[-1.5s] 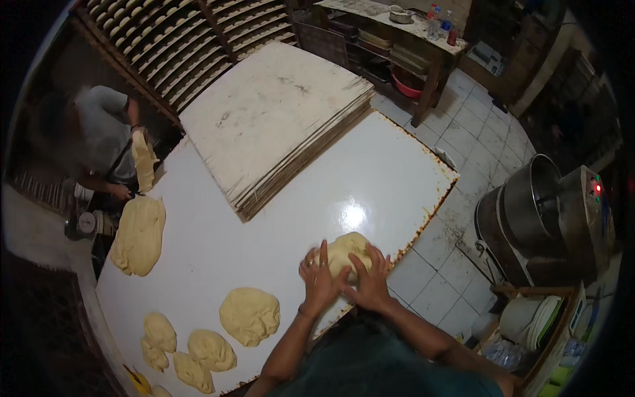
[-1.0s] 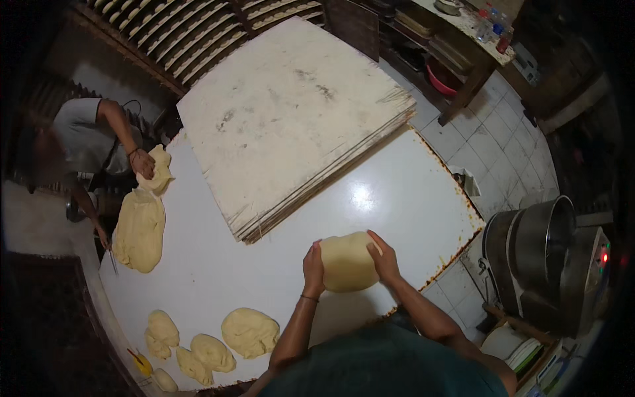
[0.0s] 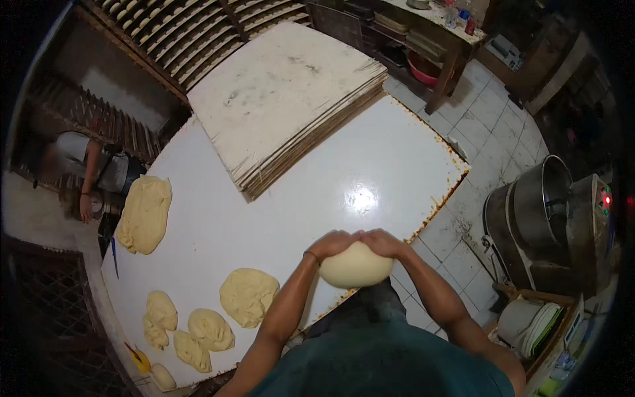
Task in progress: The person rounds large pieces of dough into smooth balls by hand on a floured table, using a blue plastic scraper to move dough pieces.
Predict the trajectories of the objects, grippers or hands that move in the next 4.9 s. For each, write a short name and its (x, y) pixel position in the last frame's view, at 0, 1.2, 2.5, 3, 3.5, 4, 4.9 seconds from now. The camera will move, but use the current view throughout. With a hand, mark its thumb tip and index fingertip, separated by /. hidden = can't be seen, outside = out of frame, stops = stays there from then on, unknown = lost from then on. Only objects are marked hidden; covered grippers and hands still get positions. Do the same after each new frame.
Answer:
large pale yellow dough piece: (355, 265) (340, 219) (341, 220) (347, 242) (332, 219) (358, 259) (331, 234)
left hand: (360, 233)/(348, 247) (339, 181)/(335, 200) (335, 177)/(334, 199) (291, 238)/(298, 224) (294, 229)/(291, 225) (335, 227)/(339, 237) (284, 217)/(303, 210)
right hand: (357, 236)/(355, 241) (332, 190)/(336, 197) (330, 193)/(332, 197) (367, 208)/(356, 207) (318, 177)/(315, 181) (341, 227)/(341, 228) (303, 209)/(304, 220)

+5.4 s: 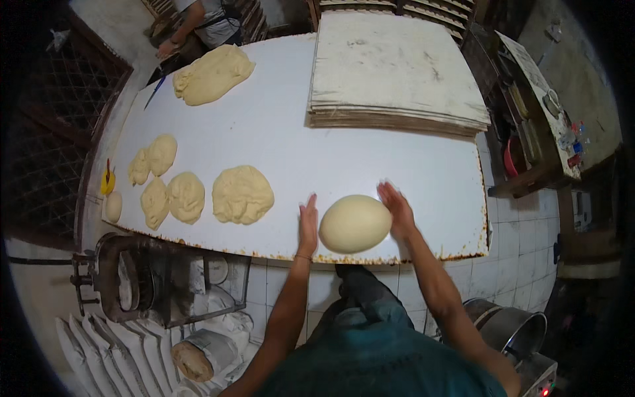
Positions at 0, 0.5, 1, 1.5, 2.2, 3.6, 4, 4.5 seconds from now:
large pale yellow dough piece: (355, 223) (299, 192) (144, 215) (126, 211) stops
large pale yellow dough piece: (155, 202) (155, 202) (155, 202) (155, 202) (145, 230) (403, 154) (337, 228) (362, 197)
left hand: (302, 204)/(316, 195) (255, 181)/(268, 167) (108, 267)/(109, 251) (166, 286)/(172, 280) (165, 250)/(175, 244) (397, 158)/(401, 137) (304, 260)/(312, 240) (388, 175)/(397, 162)
right hand: (394, 187)/(380, 181) (328, 166)/(308, 169) (140, 187)/(137, 196) (148, 210)/(152, 208) (145, 232)/(142, 226) (402, 164)/(434, 145) (315, 269)/(330, 255) (363, 239)/(391, 231)

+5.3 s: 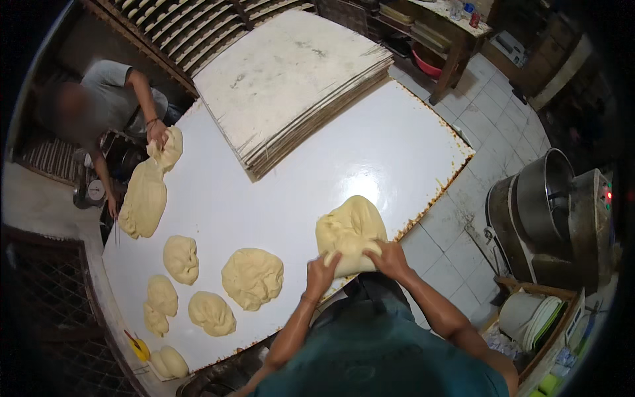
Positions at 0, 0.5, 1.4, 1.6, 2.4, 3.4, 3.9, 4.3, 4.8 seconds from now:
large pale yellow dough piece: (351, 235) (351, 196) (350, 233) (346, 232) (329, 174) (360, 249) (337, 209) (339, 196) (370, 253)
left hand: (342, 253)/(335, 258) (353, 162)/(336, 140) (348, 245)/(341, 249) (342, 244)/(327, 230) (288, 166)/(316, 157) (355, 210)/(341, 208) (303, 221)/(320, 207) (307, 164)/(311, 173) (348, 219)/(344, 220)
right hand: (364, 254)/(371, 241) (380, 160)/(397, 145) (356, 252)/(359, 242) (353, 263)/(357, 226) (336, 129)/(316, 143) (362, 215)/(359, 210) (344, 172)/(329, 177) (321, 162)/(329, 168) (357, 219)/(355, 217)

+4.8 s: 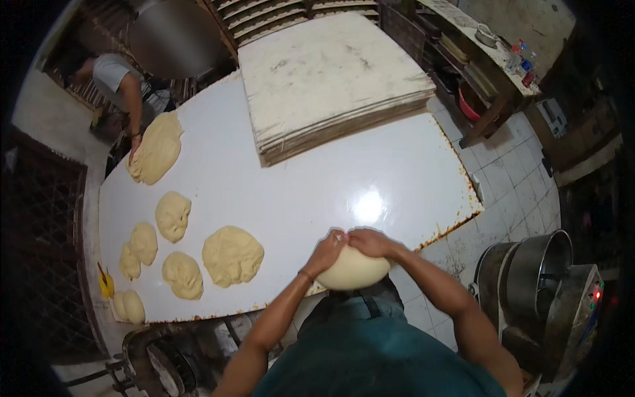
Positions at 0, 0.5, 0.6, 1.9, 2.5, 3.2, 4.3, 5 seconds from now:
large pale yellow dough piece: (352, 266) (338, 213) (337, 211) (338, 218) (362, 254) (258, 247) (150, 306) (149, 302)
large pale yellow dough piece: (183, 275) (183, 275) (183, 275) (183, 275) (183, 275) (183, 275) (183, 275) (196, 232)
left hand: (341, 227)/(338, 226) (310, 227)/(322, 216) (314, 226)/(319, 219) (309, 239)/(303, 231) (335, 231)/(332, 229) (220, 246)/(227, 228) (153, 290)/(147, 286) (146, 289)/(146, 284)
right hand: (350, 230)/(350, 227) (349, 181)/(338, 179) (338, 173)/(333, 171) (332, 174)/(323, 178) (344, 225)/(340, 225) (277, 208)/(260, 222) (180, 248)/(188, 237) (164, 289)/(178, 253)

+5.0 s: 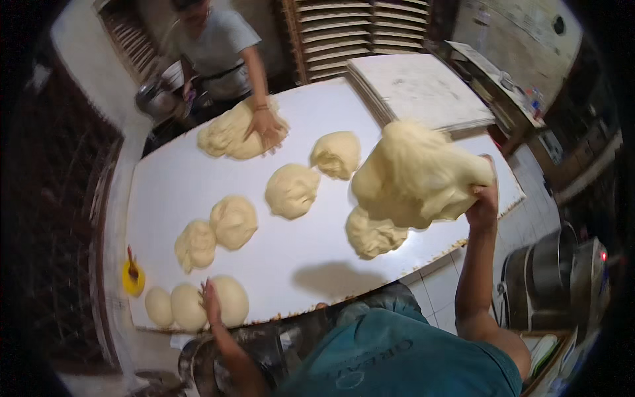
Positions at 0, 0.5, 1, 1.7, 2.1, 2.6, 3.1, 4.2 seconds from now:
large pale yellow dough piece: (419, 177) (462, 195) (484, 160) (483, 217) (469, 187) (516, 142) (480, 198) (483, 198)
left hand: (213, 283)/(208, 278) (380, 239)/(379, 219) (470, 170)/(474, 155) (464, 238)/(463, 231) (476, 183)/(470, 173) (505, 172)/(496, 153) (470, 201)/(459, 186) (476, 212)/(463, 210)
right hand: (470, 191)/(466, 168) (445, 257)/(453, 245) (478, 170)/(480, 162) (486, 250)/(475, 237) (465, 222)/(478, 211) (509, 169)/(515, 154) (474, 221)/(484, 204) (481, 215)/(481, 210)

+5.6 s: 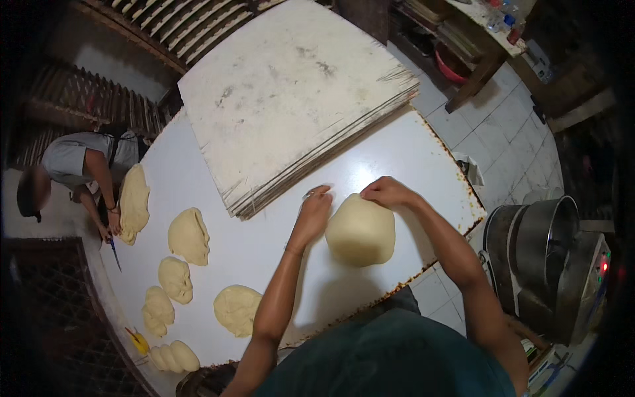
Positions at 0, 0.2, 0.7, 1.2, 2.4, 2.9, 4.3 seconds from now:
large pale yellow dough piece: (360, 231) (360, 237) (352, 268) (342, 232) (355, 254) (347, 237) (361, 275)
left hand: (330, 200)/(327, 197) (366, 195)/(357, 205) (323, 223)/(316, 211) (320, 255)/(323, 237) (316, 260)/(337, 243) (313, 206)/(329, 204) (332, 254)/(346, 246)
right hand: (367, 196)/(367, 196) (361, 202)/(363, 205) (375, 227)/(378, 214) (358, 187)/(348, 179) (379, 231)/(361, 224) (335, 201)/(339, 215) (349, 245)/(346, 249)

